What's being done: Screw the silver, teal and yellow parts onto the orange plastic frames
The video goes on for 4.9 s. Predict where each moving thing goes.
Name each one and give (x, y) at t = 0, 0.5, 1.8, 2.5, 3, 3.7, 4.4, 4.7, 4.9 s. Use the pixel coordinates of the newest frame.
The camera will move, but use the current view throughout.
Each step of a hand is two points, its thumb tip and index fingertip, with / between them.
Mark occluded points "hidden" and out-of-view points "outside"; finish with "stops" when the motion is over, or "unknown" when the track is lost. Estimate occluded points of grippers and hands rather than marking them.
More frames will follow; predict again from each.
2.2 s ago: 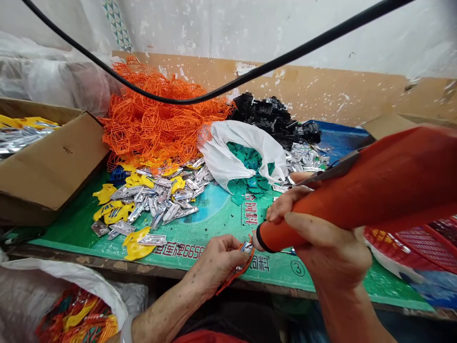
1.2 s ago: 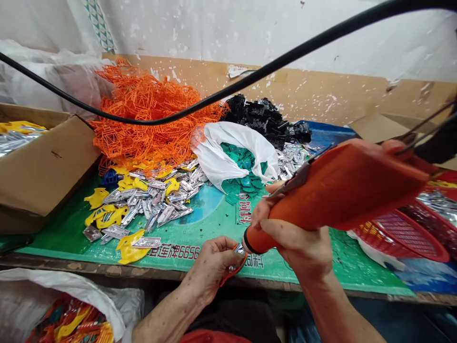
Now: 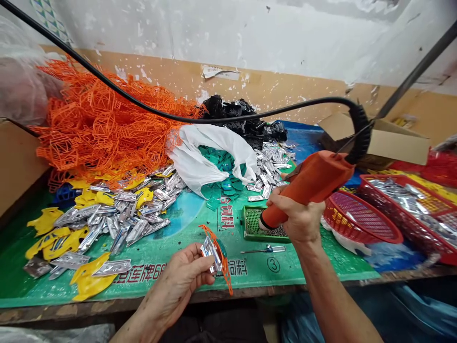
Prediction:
orange electric screwdriver: (311, 186) (307, 188) (322, 191) (317, 189) (318, 184) (317, 187) (318, 185) (335, 176) (336, 176)
orange plastic frame with silver and teal parts: (216, 256) (215, 256) (225, 250) (226, 248) (226, 249) (225, 250) (225, 249) (223, 252) (222, 254)
left hand: (219, 256)/(216, 255) (220, 257)/(218, 252) (226, 249)/(226, 247) (225, 250)/(227, 246) (228, 248)/(227, 246) (226, 250)/(227, 248) (226, 248)/(221, 230) (225, 249)/(233, 245) (229, 249)/(231, 256)
right hand: (271, 194)/(278, 192) (269, 195)/(278, 192) (254, 214)/(260, 199) (248, 217)/(253, 206) (265, 209)/(267, 177) (263, 209)/(268, 180) (253, 214)/(266, 184) (265, 199)/(281, 171) (265, 200)/(280, 171)

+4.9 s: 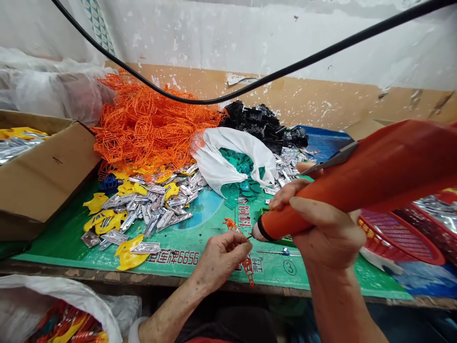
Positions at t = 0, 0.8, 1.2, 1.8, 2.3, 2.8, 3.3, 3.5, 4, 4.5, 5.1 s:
orange electric screwdriver: (364, 178) (358, 183) (356, 182) (348, 181) (354, 181) (345, 186) (340, 185) (339, 185) (324, 186) (283, 192) (330, 188)
orange plastic frame with silver and teal parts: (241, 248) (239, 237) (238, 238) (238, 239) (238, 239) (239, 239) (239, 239) (239, 240) (237, 238) (236, 253) (237, 240)
left hand: (248, 244)/(249, 251) (245, 246)/(253, 238) (247, 245)/(253, 246) (247, 244)/(253, 251) (242, 242)/(252, 240) (240, 241)/(238, 227) (243, 238)/(243, 236) (243, 239)/(243, 234) (239, 240)/(240, 236) (235, 237)/(234, 236) (239, 238)/(234, 235)
right hand: (293, 196)/(309, 173) (290, 202)/(308, 181) (294, 202)/(309, 184) (289, 200)/(301, 183) (298, 195)/(316, 183) (278, 205)/(295, 191) (269, 208)/(279, 212) (267, 209)/(279, 214) (250, 211)/(263, 218) (231, 222)/(251, 220) (258, 209)/(269, 213)

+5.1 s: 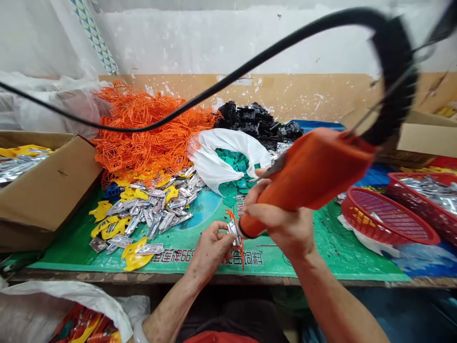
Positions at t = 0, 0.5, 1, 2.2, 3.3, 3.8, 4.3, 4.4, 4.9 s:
orange electric screwdriver: (308, 177) (335, 170) (322, 165) (303, 172) (279, 169) (294, 167) (281, 170) stops
orange plastic frame with silver and teal parts: (236, 235) (237, 237) (232, 237) (236, 229) (223, 246) stops
left hand: (237, 233)/(232, 231) (238, 235)/(232, 232) (230, 227)/(226, 229) (229, 231)/(231, 228) (229, 261)/(230, 257) (226, 249)/(225, 259) (226, 249)/(222, 260) stops
right hand: (247, 203)/(256, 205) (281, 188)/(293, 174) (275, 183)/(288, 176) (271, 176)/(290, 167) (247, 190)/(252, 168) (253, 192)/(258, 167) (242, 198)/(246, 171) stops

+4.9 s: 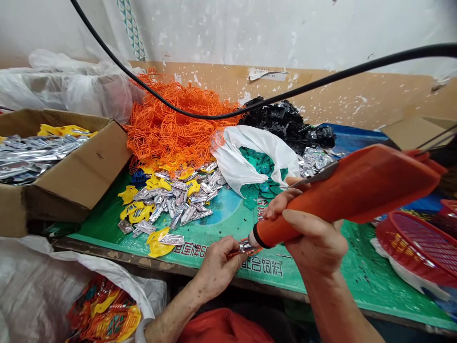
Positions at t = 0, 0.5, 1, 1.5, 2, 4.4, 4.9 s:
orange electric screwdriver: (346, 191) (345, 193) (331, 194) (349, 176) (396, 147) stops
orange plastic frame with silver and teal parts: (246, 249) (245, 249) (244, 250) (243, 233) (236, 233) (221, 302) (217, 299)
left hand: (246, 253)/(241, 262) (247, 253)/(245, 261) (246, 255)/(245, 265) (231, 233)/(232, 233) (221, 228)/(226, 224) (227, 295)/(230, 272) (231, 295)/(230, 281)
right hand: (284, 210)/(292, 178) (282, 209)/(291, 178) (275, 213)/(282, 188) (316, 174)/(331, 169) (295, 203)/(336, 174) (168, 266)/(163, 268) (158, 256)/(157, 262)

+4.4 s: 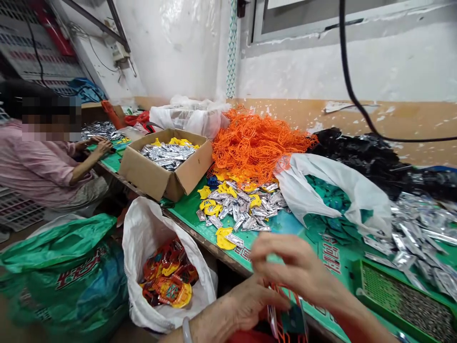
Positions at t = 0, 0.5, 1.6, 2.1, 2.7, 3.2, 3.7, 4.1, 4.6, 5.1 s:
orange plastic frame with silver and teal parts: (287, 313) (274, 312) (269, 280) (301, 269) (289, 265) (289, 263) (291, 263) (291, 264) (303, 290) (289, 304)
yellow plastic cover: (226, 238) (221, 233) (291, 266) (318, 270) (330, 284) (326, 283) (322, 285) (320, 286) (313, 285) (299, 273)
left hand: (291, 311)/(294, 292) (292, 316)/(289, 302) (273, 267)/(276, 254) (301, 280)/(320, 260) (314, 297)/(325, 280) (311, 295)/(321, 279) (313, 294)/(321, 277) (302, 292)/(325, 284) (304, 305)/(326, 315) (295, 258)/(305, 272)
right hand: (244, 256)/(238, 256) (223, 247)/(220, 252) (293, 274)/(292, 256) (317, 294)/(318, 249) (321, 312)/(337, 267) (317, 310)/(332, 267) (307, 305)/(326, 268) (304, 303)/(326, 268) (309, 293)/(314, 257) (306, 266)/(295, 255)

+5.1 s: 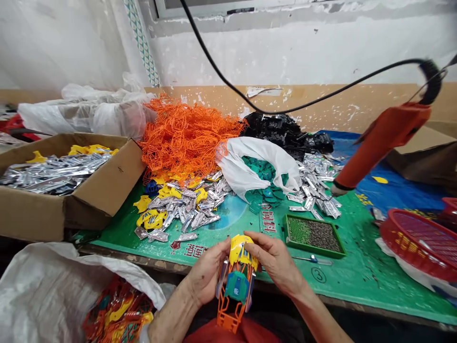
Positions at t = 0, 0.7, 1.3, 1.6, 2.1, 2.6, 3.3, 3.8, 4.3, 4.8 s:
orange electric screwdriver: (377, 149) (377, 149) (377, 149) (377, 149) (377, 149) (377, 149) (377, 149) (377, 149) (377, 156) (359, 186)
orange plastic frame with silver and teal parts: (236, 286) (242, 293) (242, 295) (241, 296) (243, 300) (242, 298) (241, 295) (253, 291) (257, 285) (259, 285)
yellow plastic cover: (242, 252) (247, 254) (247, 257) (247, 257) (249, 259) (247, 259) (248, 257) (260, 255) (262, 251) (265, 252)
left hand: (237, 239)/(246, 248) (245, 251)/(253, 258) (239, 247)/(251, 254) (247, 257)/(253, 260) (250, 262)/(255, 260) (251, 261)/(256, 265) (257, 260)/(259, 262) (265, 257)/(266, 266) (267, 253)/(267, 263) (271, 253)/(270, 262)
right hand: (245, 243)/(239, 235) (253, 246)/(250, 239) (247, 259)/(247, 245) (246, 263)/(246, 246) (254, 270)/(251, 253) (252, 266)/(247, 254) (250, 264)/(246, 257) (378, 193)/(453, 177) (329, 167)/(341, 157) (317, 189)/(329, 186)

